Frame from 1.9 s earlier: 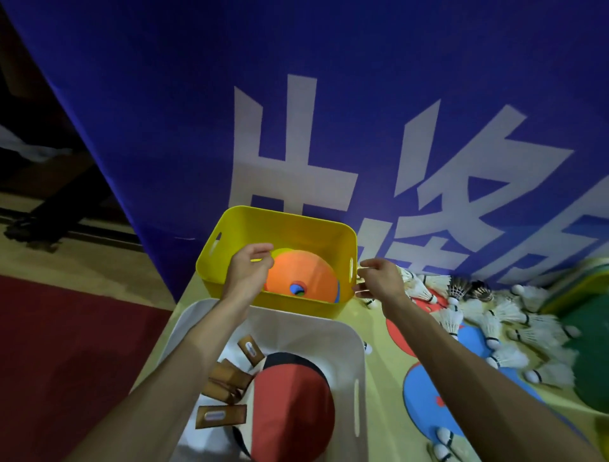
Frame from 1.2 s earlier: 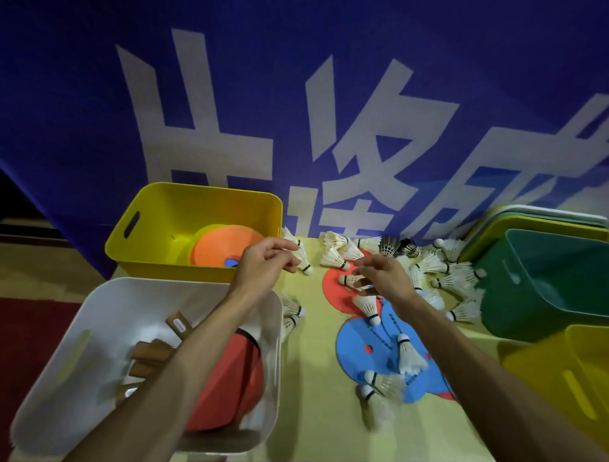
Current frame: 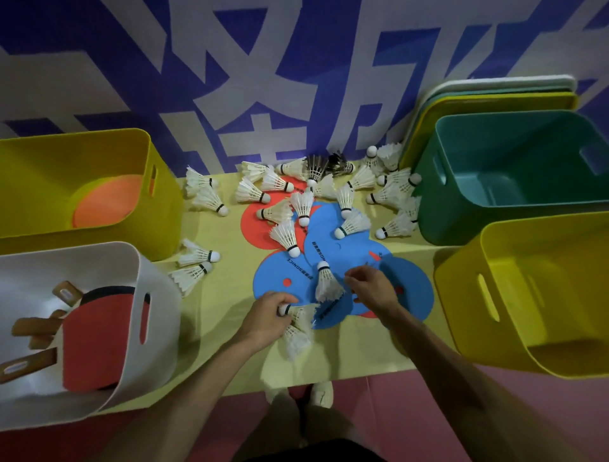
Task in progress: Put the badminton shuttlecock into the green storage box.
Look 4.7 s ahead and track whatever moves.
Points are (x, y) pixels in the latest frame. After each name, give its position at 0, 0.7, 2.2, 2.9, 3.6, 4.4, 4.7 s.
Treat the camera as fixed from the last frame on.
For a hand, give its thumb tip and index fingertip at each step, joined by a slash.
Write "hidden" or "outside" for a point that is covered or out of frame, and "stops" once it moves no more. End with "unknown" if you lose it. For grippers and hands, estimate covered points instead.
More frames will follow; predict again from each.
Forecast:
white shuttlecock: (300, 315) (307, 313) (450, 137) (479, 182) stops
white shuttlecock: (327, 283) (332, 275) (487, 139) (483, 189) stops
white shuttlecock: (296, 341) (296, 341) (296, 341) (296, 341) (296, 341) (291, 342) (293, 310)
left hand: (286, 317)/(297, 303) (305, 320)/(304, 297) (472, 128)/(442, 128) (468, 157)/(460, 151) (324, 231)/(332, 223) (301, 333)/(284, 326) (292, 300)/(284, 295)
right hand: (345, 278)/(343, 281) (324, 275)/(339, 270) (528, 122)/(515, 125) (520, 154)/(509, 152) (374, 194)/(371, 193) (336, 280)/(333, 276) (336, 251)/(332, 242)

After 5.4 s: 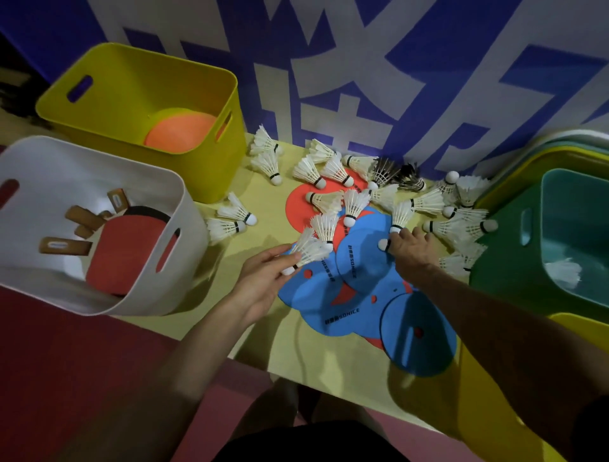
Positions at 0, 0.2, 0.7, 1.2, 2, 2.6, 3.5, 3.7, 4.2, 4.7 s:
white shuttlecock: (306, 251) (331, 238) (537, 209) outside hidden hidden hidden hidden hidden hidden
white shuttlecock: (390, 244) (391, 249) (524, 191) outside hidden hidden hidden hidden hidden hidden
white shuttlecock: (324, 229) (324, 229) (324, 229) (324, 229) (324, 229) (324, 229) (322, 209) (327, 199) (379, 169) (554, 184)
white shuttlecock: (451, 266) (451, 266) (451, 266) (451, 266) (451, 266) (440, 267) (425, 270) (423, 265) (435, 226) (604, 208)
left hand: (300, 256)/(296, 250) (316, 245)/(323, 245) (461, 211)/(458, 211) outside (499, 206)/(510, 200) (345, 207)/(340, 197) (331, 216)/(305, 207) (339, 202)/(321, 198) (390, 172)/(365, 156) (574, 186)/(529, 164)
right hand: (397, 252)/(395, 235) (391, 256)/(397, 236) (525, 190)/(517, 187) outside (578, 212)/(572, 200) (429, 233)/(428, 223) (428, 264)/(430, 243) (423, 260)/(423, 237) (426, 219)/(431, 211) outside/(608, 190)

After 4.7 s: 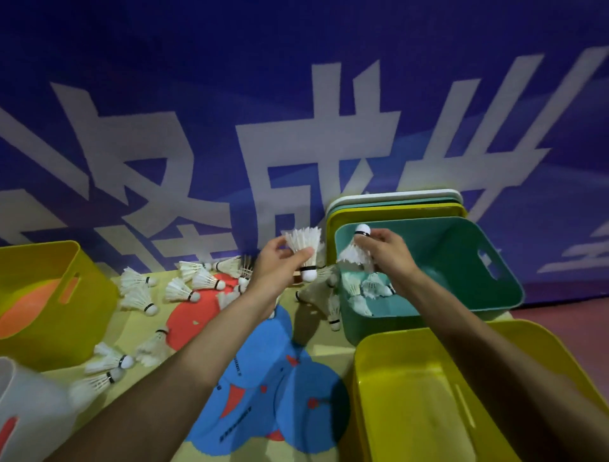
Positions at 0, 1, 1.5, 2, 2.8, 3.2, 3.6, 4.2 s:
white shuttlecock: (95, 386) (95, 386) (95, 386) hidden hidden (137, 398) (155, 359) (262, 274)
cream shuttlecock: (152, 348) (152, 348) (124, 347) (102, 346) (132, 342) (127, 342) (147, 321) (299, 255)
left hand: (313, 247)/(295, 238) (287, 261)/(286, 252) (141, 313)/(147, 306) (105, 370)/(109, 363) (113, 388)/(113, 375) (138, 403)/(132, 394) (158, 353)/(152, 352) (267, 268)/(263, 267)
right hand: (354, 235)/(357, 234) (330, 247)/(328, 243) (209, 290)/(207, 287) (133, 342)/(140, 328) (165, 350)/(173, 328) (157, 355)/(172, 332) (179, 331)/(193, 301) (303, 257)/(312, 246)

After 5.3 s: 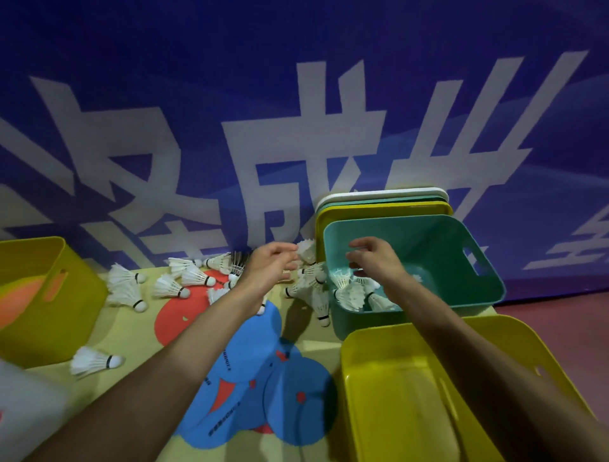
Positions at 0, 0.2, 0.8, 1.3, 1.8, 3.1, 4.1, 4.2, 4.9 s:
white shuttlecock: (94, 361) (94, 361) (94, 361) (111, 360) (127, 359) (164, 310) hidden hidden hidden
white shuttlecock: (218, 296) (218, 296) (218, 296) (217, 299) (223, 301) (232, 258) hidden hidden hidden
left hand: (294, 252)/(299, 248) (243, 264)/(247, 256) (115, 330)/(123, 320) (97, 367)/(107, 346) (122, 361)/(124, 349) (161, 302)/(168, 306) (355, 259)/(356, 255) (347, 259)/(353, 255) (239, 262)/(244, 255)
right hand: (347, 254)/(349, 244) (291, 256)/(293, 248) (193, 295)/(193, 291) (187, 319)/(188, 317) (199, 321)/(203, 320) (221, 284)/(217, 272) (407, 263)/(411, 253) (401, 261)/(405, 251) (283, 248)/(280, 242)

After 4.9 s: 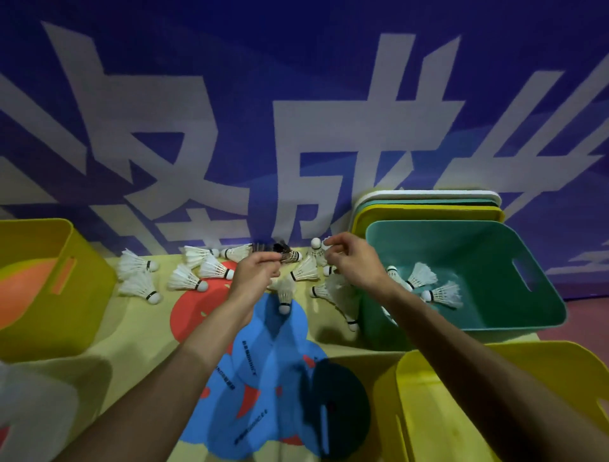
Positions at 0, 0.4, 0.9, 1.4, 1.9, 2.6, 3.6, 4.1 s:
white shuttlecock: (285, 295) (285, 295) (283, 291) (281, 292) (261, 281) (356, 253) hidden hidden
white shuttlecock: (329, 291) (329, 291) (322, 292) (315, 292) (299, 270) (408, 253) hidden hidden
white shuttlecock: (350, 312) (350, 312) (350, 312) (350, 312) (350, 312) (350, 312) (350, 312) (325, 333)
left hand: (276, 263)/(282, 255) (272, 298)/(271, 294) (288, 303)/(276, 299) (286, 302)/(278, 300) (268, 291)/(258, 287) (361, 271)/(357, 256) (353, 285)/(356, 276) (313, 345)/(316, 330)
right hand: (329, 252)/(323, 244) (313, 269)/(310, 264) (309, 292)/(308, 274) (316, 295)/(315, 282) (292, 272)/(301, 263) (413, 244)/(410, 241) (419, 269)/(416, 258) (347, 273)/(341, 263)

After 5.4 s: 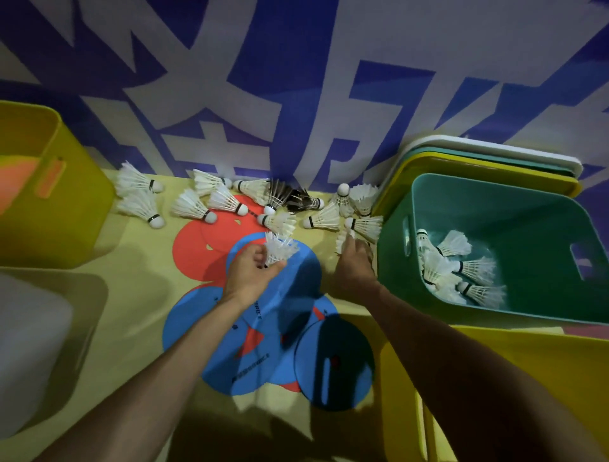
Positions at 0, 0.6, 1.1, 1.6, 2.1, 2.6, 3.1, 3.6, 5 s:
white shuttlecock: (277, 250) (254, 248) (264, 239) (360, 186) (452, 213) hidden hidden hidden hidden
white shuttlecock: (346, 244) (327, 254) (322, 235) (412, 178) (480, 224) hidden hidden hidden hidden
white shuttlecock: (278, 223) (278, 223) (278, 223) (278, 223) (278, 223) (278, 223) (278, 223) (282, 224) (347, 187)
white shuttlecock: (324, 218) (324, 218) (324, 218) (324, 218) (324, 218) (324, 218) (324, 218) (324, 218) (413, 164)
left hand: (285, 260)/(273, 253) (261, 255)/(249, 250) (273, 250)/(260, 242) (376, 201)/(366, 202) (466, 238)/(442, 217) (439, 235)/(443, 223) (308, 214)/(317, 201) (280, 221)/(284, 205) (371, 180)/(355, 183)
right hand: (320, 276)/(353, 236) (321, 260)/(337, 247) (321, 253)/(335, 237) (415, 201)/(423, 185) (518, 247)/(522, 237) (499, 236)/(498, 221) (364, 203)/(361, 193) (332, 222)/(326, 203) (410, 164)/(409, 162)

